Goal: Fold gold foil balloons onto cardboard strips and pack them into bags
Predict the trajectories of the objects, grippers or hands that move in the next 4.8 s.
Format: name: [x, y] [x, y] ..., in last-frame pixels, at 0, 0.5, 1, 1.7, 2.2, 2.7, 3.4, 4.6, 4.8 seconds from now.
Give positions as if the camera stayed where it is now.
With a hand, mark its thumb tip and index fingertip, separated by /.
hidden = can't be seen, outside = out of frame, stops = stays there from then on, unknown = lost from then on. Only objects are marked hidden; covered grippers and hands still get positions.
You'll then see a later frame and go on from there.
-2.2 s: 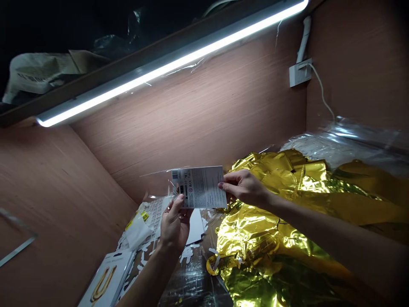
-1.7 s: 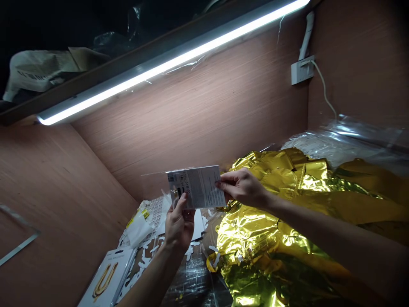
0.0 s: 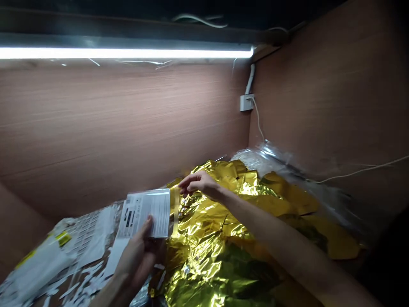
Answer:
printed balloon card in a clear bag: [146, 215] [188, 222] [176, 213] [150, 206] [147, 208] [149, 210] [148, 210] [138, 217] [132, 221]
thin white straw: hidden hidden hidden [177, 177] [173, 181] [173, 183] [172, 192] hidden hidden
left hand: [154, 221]/[154, 215] [196, 226]/[193, 220] [180, 213]/[177, 209] [148, 207]/[152, 203] [146, 210]/[152, 205] [146, 210]/[153, 205] [152, 214]/[155, 213] [135, 219]/[147, 202] [122, 220]/[140, 203]
right hand: [185, 190]/[178, 188] [224, 161]/[221, 161] [242, 164]/[243, 166] [192, 163]/[195, 156] [182, 172]/[185, 168] [182, 172]/[185, 168] [178, 201]/[173, 193] [157, 220]/[159, 217] [153, 230]/[153, 228]

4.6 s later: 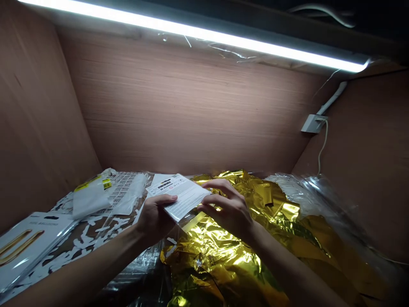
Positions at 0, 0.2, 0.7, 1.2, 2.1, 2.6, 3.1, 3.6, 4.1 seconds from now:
printed balloon card in a clear bag: [181, 196] [176, 197] [170, 197] [169, 198] [171, 198] [173, 200] [190, 201] [193, 220] [196, 226]
left hand: [178, 197]/[187, 185] [169, 193]/[181, 183] [163, 181]/[185, 183] [162, 181]/[185, 180] [161, 188]/[186, 180] [162, 189]/[188, 186] [183, 210]/[193, 198] [195, 253]/[196, 222] [196, 263]/[201, 254]
right hand: [200, 208]/[203, 207] [195, 216]/[195, 214] [188, 221]/[186, 218] [187, 224]/[184, 226] [186, 233]/[182, 225] [193, 227]/[191, 229] [214, 222]/[207, 204] [204, 240]/[198, 218] [211, 250]/[204, 227]

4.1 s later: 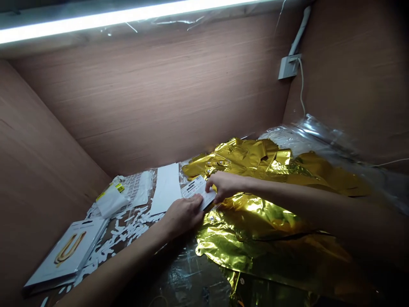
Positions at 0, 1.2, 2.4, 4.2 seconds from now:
left hand: [205, 215]/[208, 209] [200, 218]/[206, 212] [209, 222]/[208, 218] unknown
right hand: [217, 205]/[208, 192] [215, 225]/[212, 230] [219, 198]/[220, 201] [187, 181]/[183, 176]

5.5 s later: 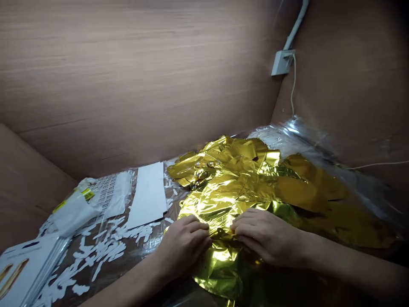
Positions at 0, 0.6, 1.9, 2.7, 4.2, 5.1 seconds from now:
gold foil balloon: [219, 207] [210, 209] [211, 202] [216, 196] [213, 189] [212, 174]
left hand: [211, 238]/[213, 238] [191, 228]/[200, 233] [197, 219]/[197, 211] [211, 239]/[219, 218] [215, 252]/[216, 220] [212, 250]/[217, 218]

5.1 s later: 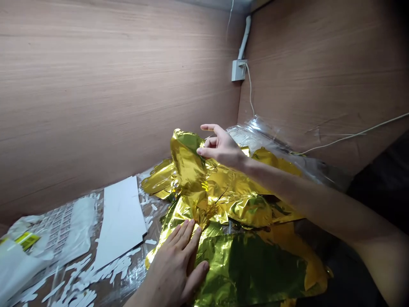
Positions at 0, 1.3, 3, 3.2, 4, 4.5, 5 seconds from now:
gold foil balloon: [192, 183] [185, 218] [202, 206] [202, 205] [189, 214] [186, 218] [190, 216]
left hand: [204, 265]/[204, 228] [190, 245]/[196, 235] [197, 202]/[198, 201] [198, 209]/[203, 209] [194, 232]/[209, 215] [185, 226]/[189, 228] [186, 231]/[199, 216]
right hand: [198, 153]/[200, 130] [201, 230]/[193, 230] [208, 220]/[202, 201] unknown

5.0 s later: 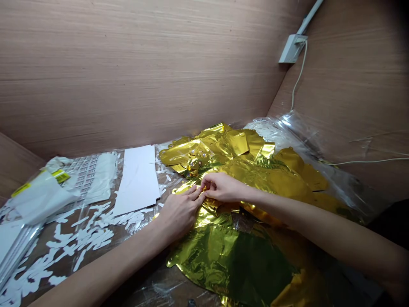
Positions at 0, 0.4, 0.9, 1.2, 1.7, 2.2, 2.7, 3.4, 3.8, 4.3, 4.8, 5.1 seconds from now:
gold foil balloon: [202, 193] [201, 191] [202, 186] [202, 158] [207, 148] [201, 186] [195, 210] [192, 219] [180, 221] [170, 223] stops
white cardboard strip with printed front: [138, 178] [138, 178] [138, 178] [139, 170] [94, 134] [172, 206] [166, 203] [161, 211] [153, 206] [162, 202] stops
left hand: [196, 205]/[210, 195] [208, 221]/[217, 201] [179, 212]/[180, 197] [146, 206]/[141, 209] [54, 159]/[43, 154] [206, 243]/[198, 246] [190, 238]/[185, 214] [167, 216]/[156, 199] [176, 223]/[169, 227] [182, 241]/[172, 218] [182, 240]/[172, 223] [184, 246]/[170, 223]
right hand: [206, 193]/[203, 190] [209, 192]/[201, 183] [206, 184]/[201, 183] [205, 157]/[199, 155] [210, 147]/[204, 141] [199, 184]/[196, 179] [193, 205]/[191, 205] [193, 214]/[186, 214] [185, 216]/[179, 214] [175, 218]/[169, 216] [173, 220]/[170, 217] [173, 191]/[171, 167]

